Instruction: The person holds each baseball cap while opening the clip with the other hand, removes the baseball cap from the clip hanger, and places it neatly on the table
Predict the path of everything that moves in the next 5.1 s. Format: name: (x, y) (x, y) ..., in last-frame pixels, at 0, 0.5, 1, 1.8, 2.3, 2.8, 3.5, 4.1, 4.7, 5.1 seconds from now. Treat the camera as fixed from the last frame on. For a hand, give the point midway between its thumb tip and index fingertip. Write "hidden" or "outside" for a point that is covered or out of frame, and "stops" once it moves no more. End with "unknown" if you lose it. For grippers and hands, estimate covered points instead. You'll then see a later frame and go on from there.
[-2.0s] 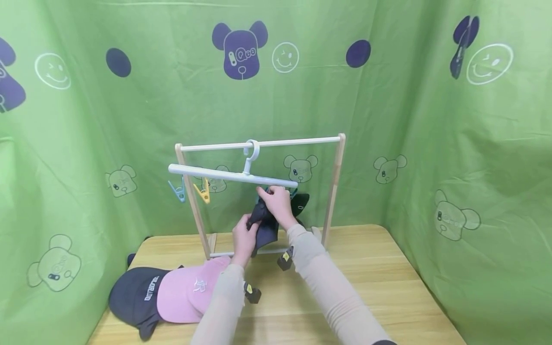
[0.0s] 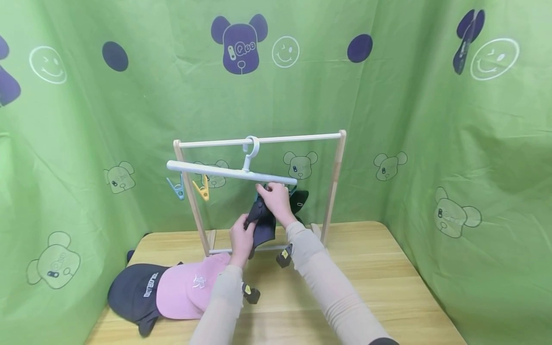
black baseball cap with white lettering: (261, 222) (261, 223) (260, 226) (259, 227) (256, 227) (254, 227) (253, 228) (251, 232) (251, 237) (252, 241)
left hand: (269, 217) (269, 218) (269, 220) (268, 222) (265, 222) (263, 221) (261, 222) (259, 224) (259, 228) (261, 232)

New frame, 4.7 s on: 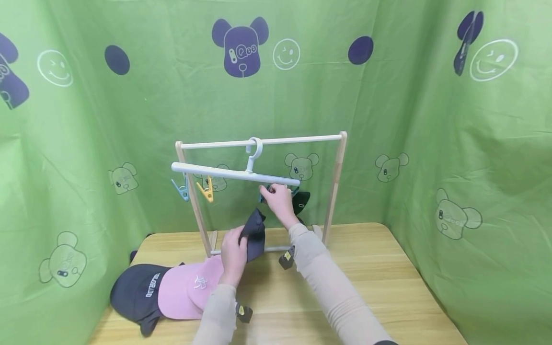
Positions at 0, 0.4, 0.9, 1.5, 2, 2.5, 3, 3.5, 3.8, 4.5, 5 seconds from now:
black baseball cap with white lettering: (252, 238) (253, 241) (252, 244) (250, 247) (248, 250) (246, 254) (244, 256) (242, 259) (242, 262) (241, 266) (241, 267)
left hand: (260, 229) (262, 233) (262, 236) (261, 238) (259, 242) (258, 245) (257, 248) (256, 251) (257, 253) (263, 261) (265, 264)

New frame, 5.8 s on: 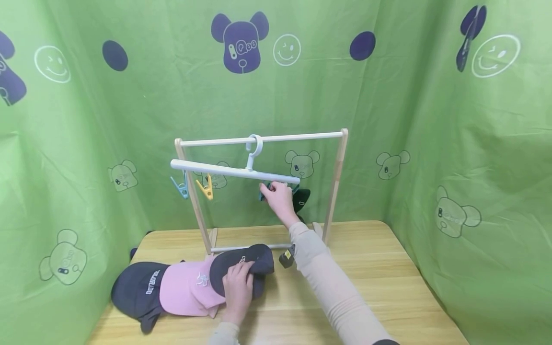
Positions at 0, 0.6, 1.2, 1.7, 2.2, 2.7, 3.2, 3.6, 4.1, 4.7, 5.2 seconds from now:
left hand: (267, 264) (269, 267) (272, 270) (274, 271) (276, 274) (277, 276) (278, 279) stops

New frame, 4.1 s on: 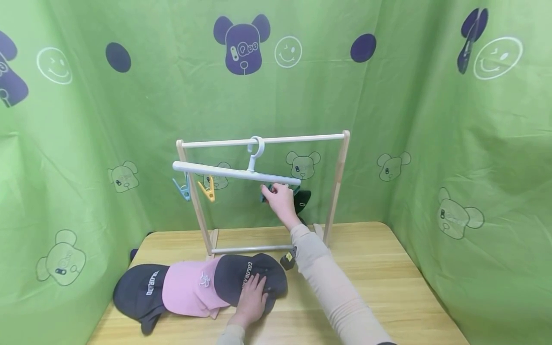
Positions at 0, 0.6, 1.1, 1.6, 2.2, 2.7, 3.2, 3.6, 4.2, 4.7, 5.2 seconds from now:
left hand: (279, 283) (279, 283) (282, 282) (283, 277) (279, 268) (281, 262) (278, 253) (278, 246) (278, 242) (278, 238) (280, 235)
right hand: (279, 191) (279, 192) (279, 192) (279, 191) (280, 192) (280, 192) (279, 192) (280, 190) (295, 193) (306, 192) (311, 188)

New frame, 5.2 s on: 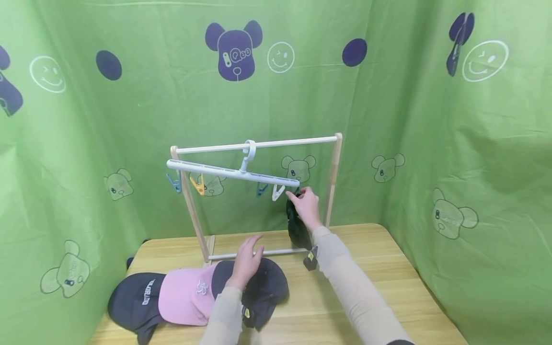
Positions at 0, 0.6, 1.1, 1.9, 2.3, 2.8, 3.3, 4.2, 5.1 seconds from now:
dark green baseball cap: (297, 222) (296, 221) (296, 221) (289, 225) (286, 227) (285, 226) (285, 227) (280, 228) (276, 227)
left hand: (277, 239) (281, 233) (284, 230) (287, 227) (293, 225) (295, 224) (295, 224) (287, 224) (281, 223)

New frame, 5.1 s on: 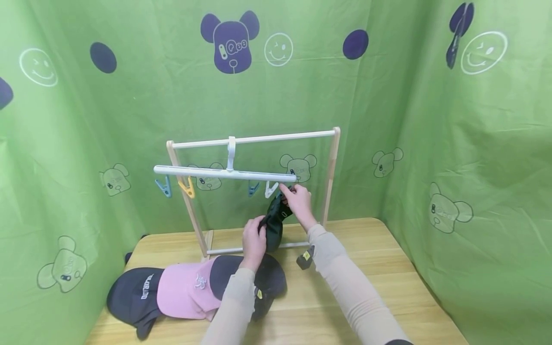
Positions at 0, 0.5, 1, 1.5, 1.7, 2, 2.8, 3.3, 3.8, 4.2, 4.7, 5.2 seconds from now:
dark green baseball cap: (274, 222) (272, 222) (270, 221) (268, 221) (268, 221) (267, 221) (266, 221) stops
left hand: (279, 219) (273, 219) (269, 217) (267, 217) (266, 217) (266, 217) (265, 217) (264, 217) (263, 218) stops

